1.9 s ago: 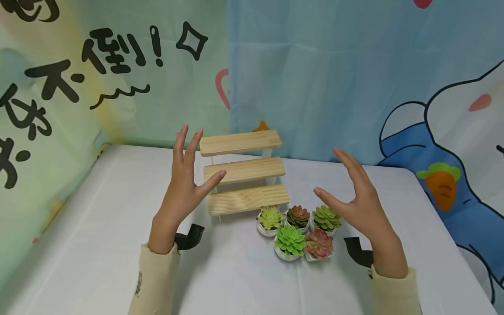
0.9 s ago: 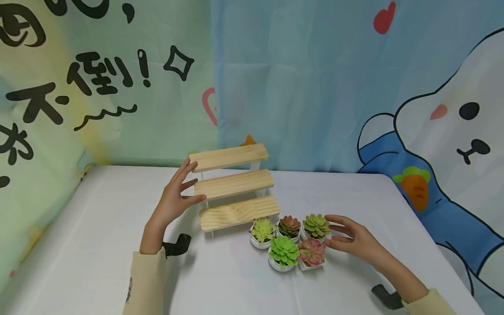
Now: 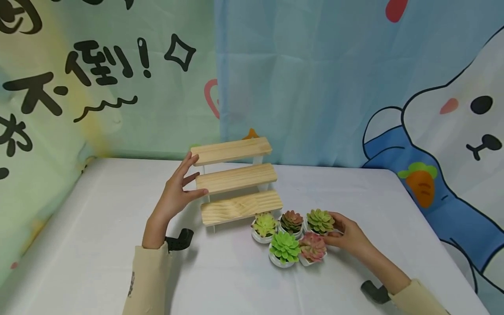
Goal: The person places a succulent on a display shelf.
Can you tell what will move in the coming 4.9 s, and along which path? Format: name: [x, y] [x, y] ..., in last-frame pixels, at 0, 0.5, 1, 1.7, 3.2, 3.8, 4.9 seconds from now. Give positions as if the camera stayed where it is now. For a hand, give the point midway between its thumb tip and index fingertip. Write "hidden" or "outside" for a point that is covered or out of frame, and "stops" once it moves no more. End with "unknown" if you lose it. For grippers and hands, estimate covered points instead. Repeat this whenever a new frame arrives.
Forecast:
olive-green succulent in round white pot: [319, 224] [323, 224] [328, 214] [318, 192] [268, 149] [242, 139] [223, 136]
right hand: [333, 222] [335, 221] [340, 210] [330, 189] [284, 148] [259, 139] [241, 136]

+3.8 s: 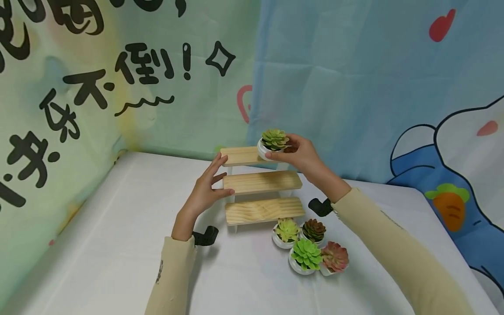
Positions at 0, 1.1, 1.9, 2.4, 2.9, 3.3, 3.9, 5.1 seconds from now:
olive-green succulent in round white pot: [272, 144] [253, 140] stops
right hand: [288, 145] [269, 141] [282, 148] [296, 164] [316, 184] [330, 205] [343, 225] [341, 251]

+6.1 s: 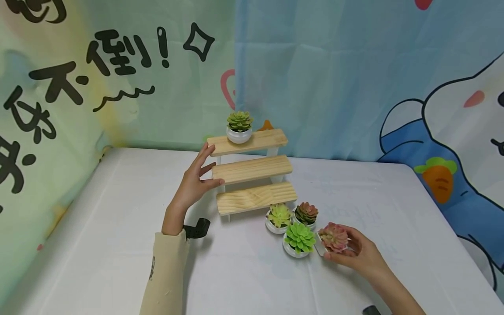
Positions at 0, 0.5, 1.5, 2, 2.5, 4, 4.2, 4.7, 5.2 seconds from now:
pink succulent in square white pot: [332, 240] [335, 230] [339, 192] [331, 182] [317, 168] [281, 132] [277, 127] [271, 126] [271, 126]
right hand: [340, 231] [344, 223] [348, 187] [340, 177] [328, 164] [293, 133] [288, 129] [281, 127] [291, 128]

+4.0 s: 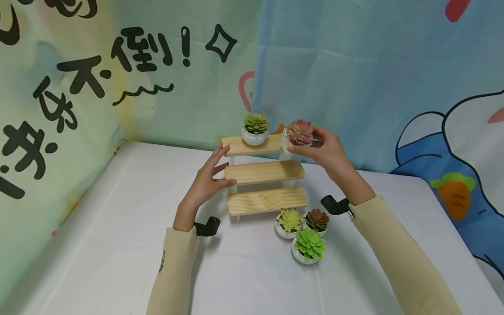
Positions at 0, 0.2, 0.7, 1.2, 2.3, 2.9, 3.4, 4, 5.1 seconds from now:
pink succulent in square white pot: [298, 136] [293, 131] [287, 130] stops
right hand: [308, 138] [304, 134] [297, 131] [307, 133] [324, 158] [336, 187] [334, 211] [330, 217] [331, 218]

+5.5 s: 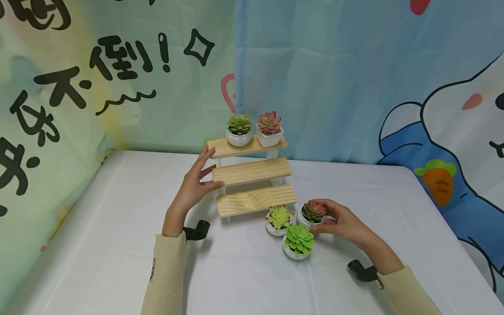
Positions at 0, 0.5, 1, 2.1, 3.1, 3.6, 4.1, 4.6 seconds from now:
dark red-green succulent in round white pot: [312, 215] [315, 207] [313, 197] [300, 175] [284, 162] [277, 160] stops
right hand: [322, 209] [326, 201] [324, 191] [313, 170] [299, 158] [292, 157] [292, 158] [302, 166]

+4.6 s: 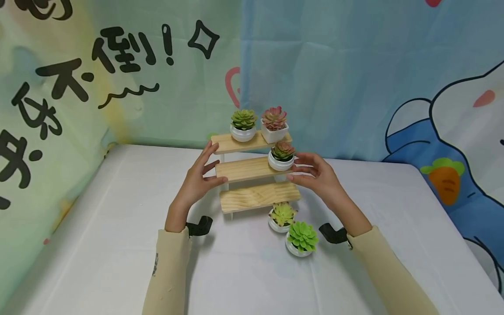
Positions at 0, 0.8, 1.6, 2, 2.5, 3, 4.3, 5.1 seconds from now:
bright green succulent in round white pot: [301, 239] [301, 239] [301, 239] [302, 239] [303, 239] [308, 238] [276, 197] [242, 167]
right hand: [306, 163] [314, 201] [312, 226] [310, 230] [311, 229] [315, 228] [288, 191] [255, 162]

